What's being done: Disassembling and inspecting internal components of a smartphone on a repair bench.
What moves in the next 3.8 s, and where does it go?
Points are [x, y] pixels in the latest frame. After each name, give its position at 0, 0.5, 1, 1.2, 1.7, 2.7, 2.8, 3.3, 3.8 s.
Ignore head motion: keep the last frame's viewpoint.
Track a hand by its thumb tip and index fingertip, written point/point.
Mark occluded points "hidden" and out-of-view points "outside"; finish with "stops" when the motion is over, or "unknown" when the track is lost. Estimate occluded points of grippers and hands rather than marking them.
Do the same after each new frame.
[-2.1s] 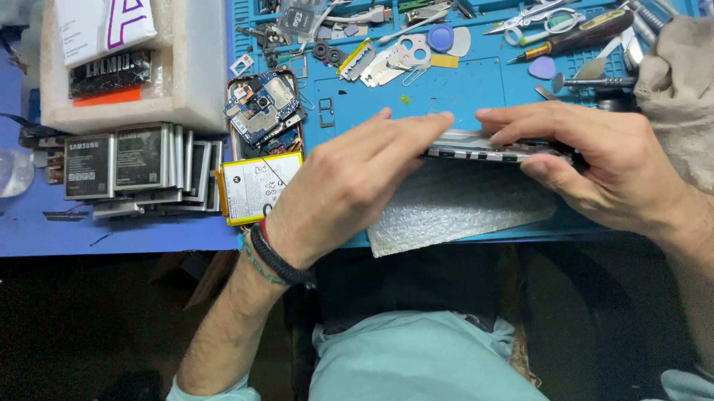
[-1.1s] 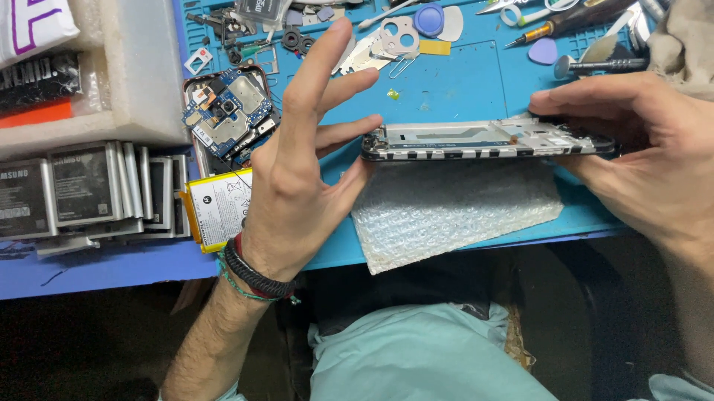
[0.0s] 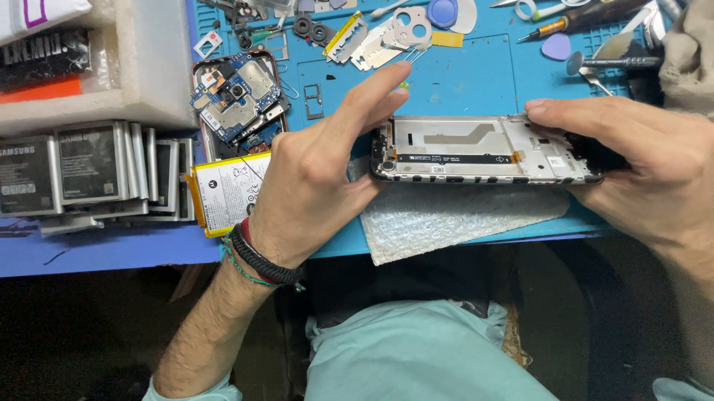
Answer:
smartphone midframe, silver and black: [484, 151] [480, 152] [469, 201] [476, 200] [474, 200] [465, 175] [464, 175] [470, 179] [461, 179]
left hand: [371, 158]/[402, 78] [419, 154]/[460, 124] [438, 204]/[465, 186] [410, 212]/[463, 183] [415, 208]/[460, 185] [446, 179]/[445, 175] [448, 182]/[442, 172] [451, 183]/[457, 169] [447, 186]/[444, 173]
right hand: [536, 144]/[537, 112] [524, 163]/[491, 137] [495, 210]/[481, 177] [497, 184]/[484, 173] [499, 185]/[484, 177] [472, 162]/[476, 154] [475, 166]/[477, 153] [484, 179]/[487, 158] [479, 174]/[485, 158]

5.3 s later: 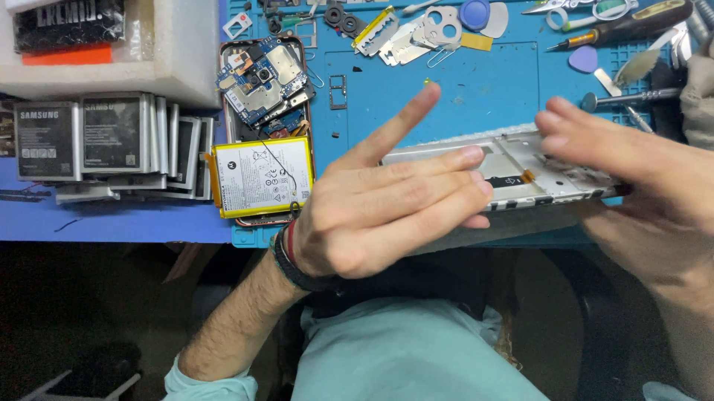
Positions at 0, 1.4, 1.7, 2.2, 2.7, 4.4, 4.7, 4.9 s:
smartphone midframe, silver and black: [502, 173] [493, 160] [495, 159] [511, 184] [486, 190] [491, 180] [491, 182] [490, 193]
left hand: [487, 210]/[489, 189] [397, 170]/[420, 62] [399, 179]/[452, 97] [440, 144]/[459, 129] [567, 270]/[534, 116] [522, 237]/[504, 130] [520, 238]/[492, 133] [517, 244]/[498, 143]
right hand: [542, 192]/[555, 139] [563, 150]/[566, 119] [558, 150]/[562, 118] [582, 146]/[590, 106] [544, 129]/[563, 120] unknown

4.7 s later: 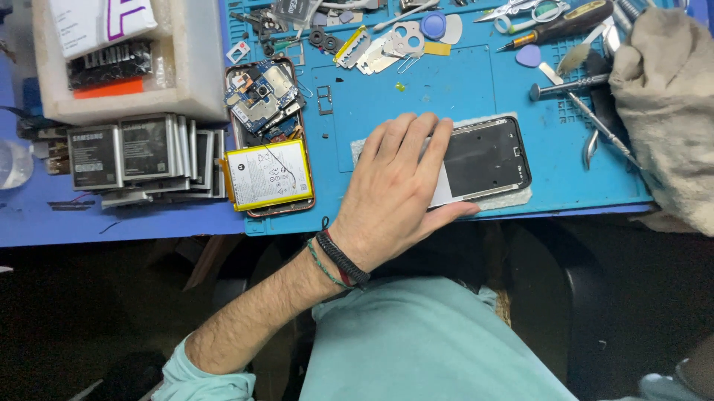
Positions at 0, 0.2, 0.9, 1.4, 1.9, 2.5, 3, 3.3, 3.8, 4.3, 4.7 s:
smartphone midframe, silver and black: [448, 165] [449, 174] [455, 172] [451, 178] [457, 180] [449, 191] [453, 187] stops
left hand: [478, 210]/[444, 125] [476, 215]/[449, 132] [503, 182]/[461, 87] [530, 145]/[459, 53] [511, 134]/[443, 42] [528, 161]/[455, 71] [538, 163]/[475, 62] [491, 128]/[474, 58] [467, 92]/[453, 23] [489, 113]/[463, 52] [472, 87]/[459, 25]

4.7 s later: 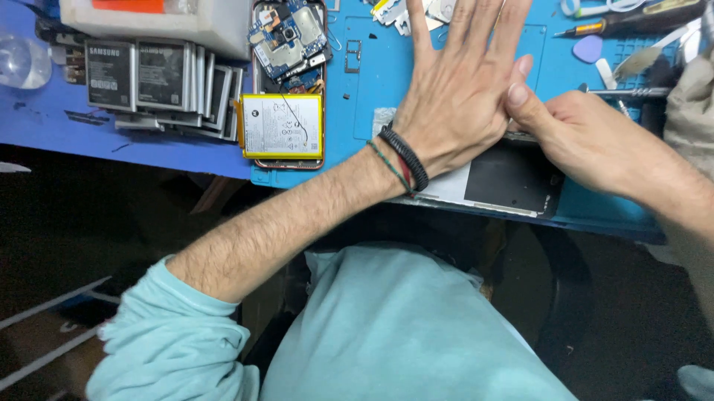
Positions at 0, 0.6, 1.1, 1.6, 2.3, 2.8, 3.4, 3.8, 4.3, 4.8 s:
smartphone midframe, silver and black: [475, 172] [485, 131] [491, 152] [497, 144] [492, 131] [488, 136] [488, 128] [475, 139] [475, 132] [472, 126]
left hand: [523, 66]/outside [451, 127]/[440, 116] [443, 147]/[449, 118] [424, 148]/[459, 82] [473, 141]/[483, 116] [474, 143]/[476, 128] [475, 143]/[484, 97] [459, 150]/[475, 118] [461, 131]/[460, 123] [457, 118]/[459, 119]
right hand: [513, 90]/[546, 156] [515, 157]/[532, 142] [547, 138]/[540, 134] [542, 136]/[543, 128] [507, 148]/[521, 118] [496, 148]/[515, 125] [500, 139]/[517, 112] [477, 142]/[484, 123] [489, 129]/[496, 127] [490, 123]/[498, 125]

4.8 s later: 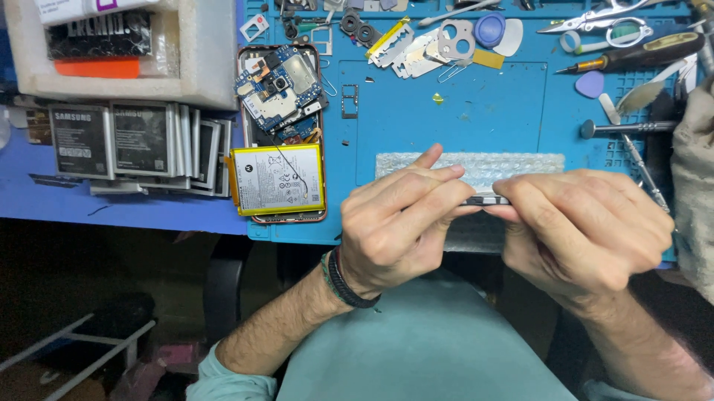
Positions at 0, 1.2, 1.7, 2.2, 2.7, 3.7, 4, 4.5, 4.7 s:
smartphone midframe, silver and black: [485, 199] [503, 204] [497, 186] [496, 190] [498, 188] [506, 188] [510, 190] [513, 189] [508, 187]
left hand: [470, 196]/[472, 195] [464, 215]/[478, 202] [440, 200]/[403, 87] [469, 202]/[386, 76] [466, 191]/[384, 72] [496, 198]/[508, 182] [493, 187]/[505, 181] [502, 193]/[510, 182] [493, 186]/[495, 179]
right hand: [505, 199]/[509, 190] [519, 211]/[563, 151] [561, 170]/[552, 143] [553, 179]/[557, 140] [556, 182]/[585, 155] [532, 191]/[531, 172] [537, 189]/[540, 174] [531, 185]/[539, 174] [523, 177]/[533, 171]

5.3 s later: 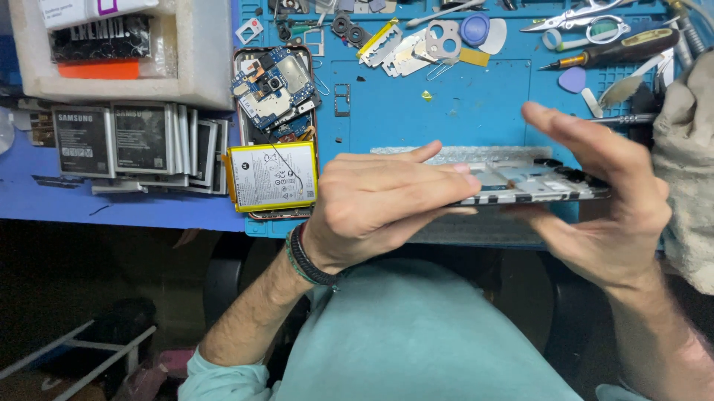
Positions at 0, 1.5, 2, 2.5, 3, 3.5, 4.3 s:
smartphone midframe, silver and black: [493, 185] [525, 77] [530, 89] [484, 160] [489, 166] [481, 174] [477, 188]
left hand: [462, 202]/[475, 187] [487, 211]/[467, 139] [478, 161]/[488, 128] [454, 145]/[472, 143] [438, 175]/[430, 94] [451, 177]/[393, 58] [460, 198]/[467, 180]
right hand: [514, 212]/[554, 133] [578, 168]/[586, 157] [531, 187]/[545, 138] [526, 155]/[508, 152] [515, 164]/[506, 149] [511, 179]/[507, 146] [484, 189]/[485, 171]

